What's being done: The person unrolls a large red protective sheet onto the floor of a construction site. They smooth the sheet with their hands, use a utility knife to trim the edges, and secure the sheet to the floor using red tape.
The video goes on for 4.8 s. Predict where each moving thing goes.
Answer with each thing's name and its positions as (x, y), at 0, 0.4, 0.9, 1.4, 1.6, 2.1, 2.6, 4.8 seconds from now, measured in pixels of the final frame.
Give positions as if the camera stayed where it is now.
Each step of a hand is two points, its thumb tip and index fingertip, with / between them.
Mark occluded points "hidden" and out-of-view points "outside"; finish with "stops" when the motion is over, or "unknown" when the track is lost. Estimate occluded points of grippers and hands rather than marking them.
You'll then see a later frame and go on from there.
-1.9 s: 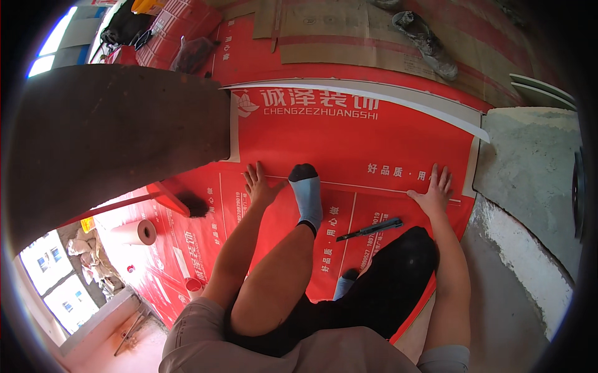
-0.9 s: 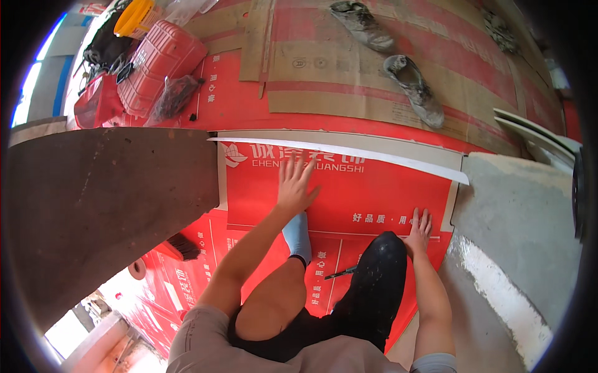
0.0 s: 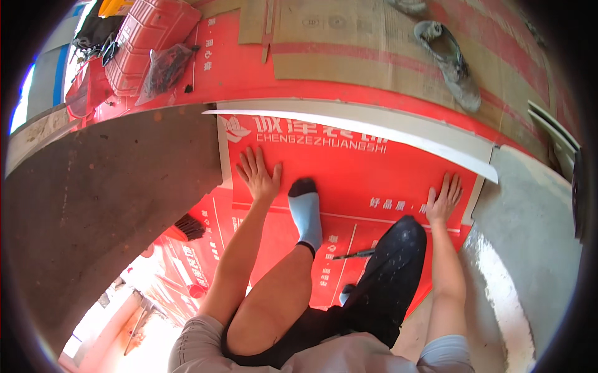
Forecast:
left hand: (282, 163)/(259, 146) (278, 171)/(257, 155) (279, 172)/(258, 156) (314, 125)/(294, 95) (310, 127)/(291, 97) (275, 123)/(252, 101) (260, 119)/(232, 100) (268, 117)/(236, 95)
right hand: (433, 188)/(449, 174) (430, 194)/(446, 181) (429, 195)/(446, 181) (430, 192)/(445, 177) (427, 151)/(442, 132) (452, 138)/(474, 130) unknown

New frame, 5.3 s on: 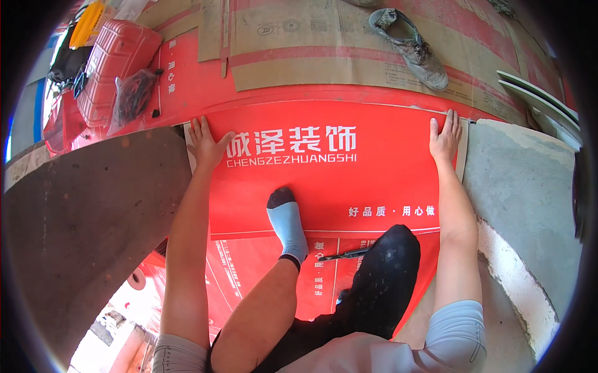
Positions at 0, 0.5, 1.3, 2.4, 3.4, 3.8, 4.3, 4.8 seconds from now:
red protective sheet piece: (322, 168) (320, 172) (319, 183) stops
red tape roll: hidden hidden hidden (359, 193) (352, 190) (347, 174) (348, 185) (365, 176)
right hand: (433, 119)/(452, 109) (433, 122)/(452, 111) (397, 276)/(397, 271) (400, 193)/(378, 214) (374, 205)/(370, 208) (379, 211)/(382, 213) (386, 196)/(390, 191) (408, 181)/(413, 186)

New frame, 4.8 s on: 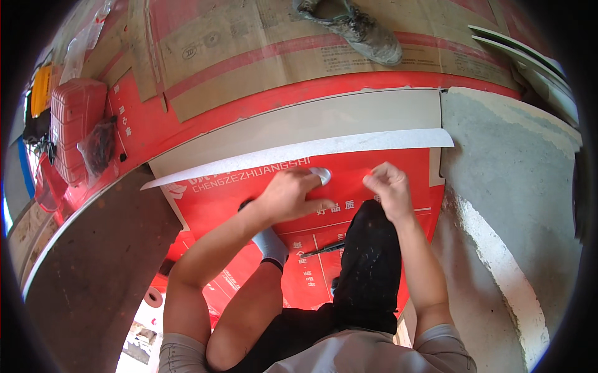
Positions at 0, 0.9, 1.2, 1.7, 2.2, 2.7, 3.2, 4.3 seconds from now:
red protective sheet piece: (336, 182) (328, 151) (329, 149) (331, 148) (327, 148) (301, 175) (281, 177) (283, 170)
red tape roll: (319, 181) (312, 98) (314, 96) (320, 94) (319, 94) (327, 108) (176, 144) (197, 126)
left hand: (327, 206)/(317, 182) (328, 106)/(302, 106) (329, 104)/(304, 104) (335, 102)/(310, 101) (337, 100)/(313, 99) (332, 127)/(315, 113) (196, 147)/(179, 149) (208, 129)/(195, 135)
right hand: (369, 176)/(376, 181) (425, 89)/(424, 89) (425, 86)/(425, 88) (426, 87)/(429, 90) (416, 90)/(419, 86) (390, 106)/(414, 86) (395, 105)/(419, 86) (389, 91)/(417, 82)

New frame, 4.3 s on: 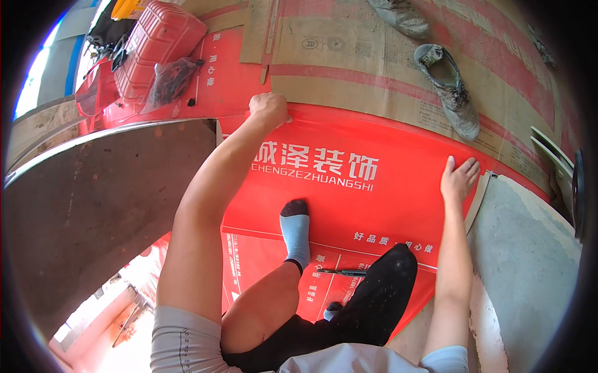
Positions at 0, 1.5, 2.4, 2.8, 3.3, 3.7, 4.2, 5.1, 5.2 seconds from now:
red protective sheet piece: (341, 186) (341, 184) (323, 196) (306, 185) stops
red tape roll: (279, 112) (273, 115) (260, 118) (234, 184) (204, 150) (219, 128) (215, 130) (211, 131) (198, 140)
left hand: (289, 120)/(274, 119) (286, 122)/(272, 116) (276, 121)/(264, 111) (248, 193)/(237, 184) (220, 146)/(207, 142) (229, 124)/(218, 127) (220, 121)/(216, 127) (209, 129)/(208, 135) (201, 144)/(198, 152)
right hand: (449, 157)/(473, 157) (460, 160)/(482, 158) (295, 150)/(309, 118) (285, 155)/(295, 119) (252, 150)/(264, 116) (234, 152)/(234, 120) (237, 138)/(235, 122) (230, 110)/(241, 124) (227, 113)/(235, 126)

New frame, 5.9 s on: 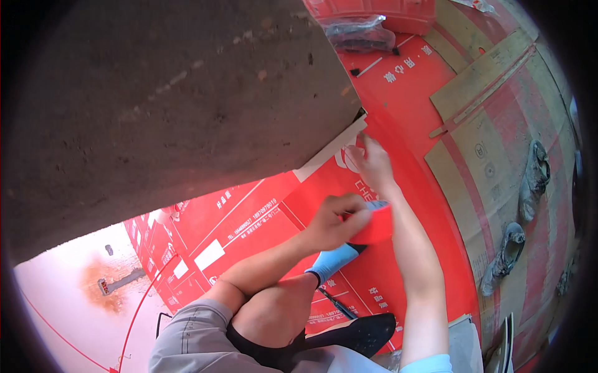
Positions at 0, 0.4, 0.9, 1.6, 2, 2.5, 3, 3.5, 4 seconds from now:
red tape roll: (370, 223) (331, 233) (336, 248) (333, 236) (326, 215) (312, 176) (314, 170) (272, 204) (275, 202)
left hand: (362, 214)/(362, 220) (310, 210)/(309, 219) (326, 229)/(318, 236) (323, 218)/(315, 226) (337, 213)/(328, 213) (328, 180)/(318, 168) (333, 172)/(322, 163) (286, 200)/(275, 205) (287, 196)/(273, 204)
right hand: (353, 145)/(363, 130) (380, 217)/(360, 211) (350, 262)/(349, 228) (371, 234)/(370, 217) (390, 172)/(391, 162) (382, 110)/(384, 101) (385, 111)/(387, 106) (377, 127)/(381, 119) (370, 132)/(381, 117)

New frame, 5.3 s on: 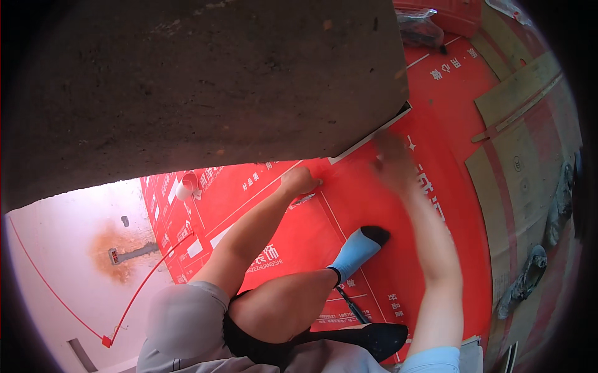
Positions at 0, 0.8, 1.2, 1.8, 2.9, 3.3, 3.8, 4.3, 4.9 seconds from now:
red tape roll: (306, 189) (305, 190) (305, 190) (305, 190) (305, 190) (295, 202) (300, 194) (295, 194) (294, 256)
left hand: (321, 183)/(305, 183) (341, 183)/(336, 170) (349, 186)/(341, 158) (367, 196)/(354, 163) (303, 175)/(299, 168) (300, 190)/(291, 198) (307, 186)/(300, 186) (304, 201)/(297, 200) (291, 247)/(285, 248)
right hand: (373, 163)/(378, 136) (364, 173)/(368, 147) (380, 153)/(395, 128) (429, 289)/(446, 280) (372, 220)/(381, 195) (317, 204)/(330, 172) (308, 213)/(315, 196) (310, 179)/(321, 184) (404, 294)/(400, 305)

